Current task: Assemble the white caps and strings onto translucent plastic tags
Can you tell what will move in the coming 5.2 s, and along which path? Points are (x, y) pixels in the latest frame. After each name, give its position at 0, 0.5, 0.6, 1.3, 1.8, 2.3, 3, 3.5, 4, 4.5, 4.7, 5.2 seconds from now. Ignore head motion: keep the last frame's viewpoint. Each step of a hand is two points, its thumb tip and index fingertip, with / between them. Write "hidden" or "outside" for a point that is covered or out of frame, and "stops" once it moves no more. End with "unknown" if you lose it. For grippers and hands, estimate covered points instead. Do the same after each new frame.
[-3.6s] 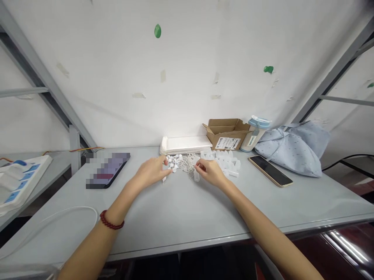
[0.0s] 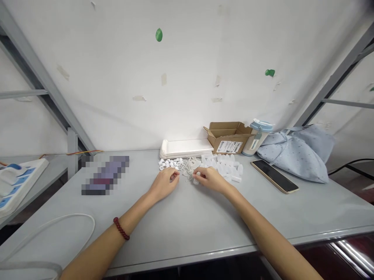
translucent plastic tag: (196, 180) (202, 170) (202, 170) (194, 176) (191, 178) (188, 173) (186, 176) (187, 177) (186, 176) (184, 176) (183, 175) (187, 175)
left hand: (178, 175)/(180, 177) (182, 179)/(187, 174) (183, 181)/(189, 174) (179, 175)/(180, 157) (179, 175)/(182, 159) (166, 163)/(164, 160) (178, 164)/(184, 169) (184, 174)/(187, 171) (182, 170)/(183, 172) (181, 168)/(182, 174) (181, 168)/(181, 172) (185, 172)/(186, 173)
right hand: (195, 176)/(194, 178) (201, 167)/(199, 169) (201, 167)/(199, 168) (192, 177)/(191, 175) (189, 180)/(186, 179) (189, 179)/(185, 169) (189, 182)/(184, 173) (189, 180)/(184, 174) (189, 180)/(185, 174) (187, 181)/(182, 171) stops

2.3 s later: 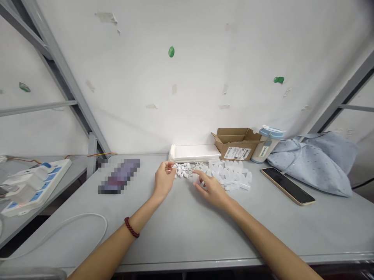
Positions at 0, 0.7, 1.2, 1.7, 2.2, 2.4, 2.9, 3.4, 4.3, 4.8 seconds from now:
left hand: (174, 167)/(172, 164) (185, 168)/(191, 174) (191, 178)/(194, 175) (189, 175)/(190, 176) (188, 172)/(189, 179) (189, 172)/(188, 177) (192, 176)/(193, 177) (190, 180)/(191, 177) unknown

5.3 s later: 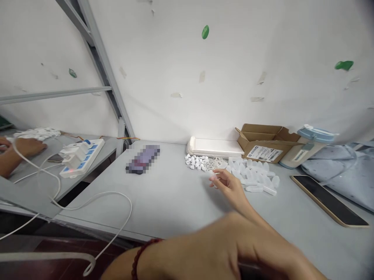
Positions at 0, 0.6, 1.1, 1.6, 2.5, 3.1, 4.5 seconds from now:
translucent plastic tag: (213, 177) (209, 181) (206, 185) (186, 181) (183, 178) (184, 180) (189, 174)
left hand: outside (210, 192)/(217, 177) (206, 187)/(210, 179) (185, 191)/(191, 179) (183, 187)/(189, 176) (183, 187)/(189, 176) (197, 173)/(197, 173)
right hand: (212, 176)/(213, 172) (209, 177)/(210, 175) (207, 177)/(207, 179) (211, 175)/(210, 181) (222, 169)/(221, 173) (221, 170)/(219, 174) (219, 173)/(214, 170)

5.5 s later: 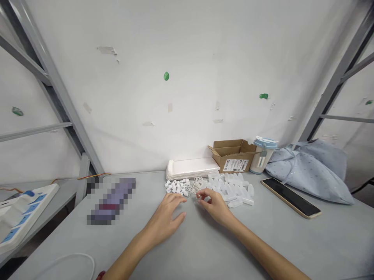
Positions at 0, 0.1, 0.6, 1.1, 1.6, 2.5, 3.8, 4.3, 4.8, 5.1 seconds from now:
left hand: (183, 213)/(190, 203) (184, 214)/(191, 202) (186, 219)/(193, 198) (188, 224)/(195, 202) (189, 225)/(195, 202) (190, 225)/(196, 200) (184, 199)/(185, 195) (180, 195)/(179, 192) (178, 195)/(176, 191) (178, 193)/(176, 193)
right hand: (200, 200)/(196, 197) (199, 199)/(196, 198) (197, 200)/(194, 202) (196, 203)/(191, 202) (199, 208)/(187, 200) (197, 205)/(191, 194) (191, 208)/(183, 208) (205, 184)/(200, 183) (204, 189)/(202, 182) (205, 190)/(202, 184)

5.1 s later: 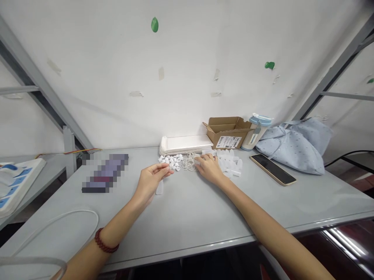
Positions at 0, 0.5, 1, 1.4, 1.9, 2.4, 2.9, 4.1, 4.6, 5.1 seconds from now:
translucent plastic tag: hidden hidden (198, 159) (196, 157) (193, 157) (192, 158) (191, 160) (181, 171) (179, 173) (180, 175)
left hand: (171, 166)/(169, 166) (172, 166)/(170, 167) (171, 168)/(169, 167) (172, 169)/(168, 167) (173, 169)/(168, 167) (172, 169)/(169, 167) (171, 166)/(170, 163) (176, 169)/(174, 169) (175, 168)/(174, 170) (176, 170)/(177, 168)
right hand: (197, 165)/(195, 160) (199, 163)/(195, 159) (199, 162)/(195, 158) (200, 161)/(197, 159) (199, 160)/(197, 154) (196, 161)/(193, 159) (197, 160)/(198, 160) (185, 173)/(189, 172) (184, 179)/(188, 177) (184, 181)/(186, 174)

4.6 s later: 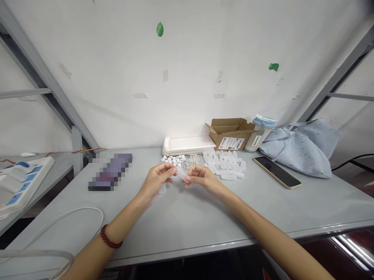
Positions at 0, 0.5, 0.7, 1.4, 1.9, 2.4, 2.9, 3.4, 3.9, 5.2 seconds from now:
translucent plastic tag: (182, 173) (182, 176) (184, 178) (185, 178) (188, 171) (186, 173) (183, 176) (168, 183) (169, 187) (168, 188)
left hand: (177, 168)/(177, 170) (179, 171)/(179, 169) (179, 171)/(183, 173) (182, 174)/(179, 181) (182, 174)/(181, 170) (186, 182)/(186, 168) (183, 182)/(187, 170) (167, 190)/(171, 178) (166, 194)/(173, 182) (174, 182)/(174, 176)
right hand: (187, 179)/(190, 178) (186, 181)/(188, 175) (187, 181)/(187, 174) (184, 182)/(181, 173) (190, 169)/(187, 167) (187, 172)/(183, 170) (183, 180)/(178, 171) (192, 171)/(192, 171) (193, 173)/(192, 172) (203, 167)/(198, 164)

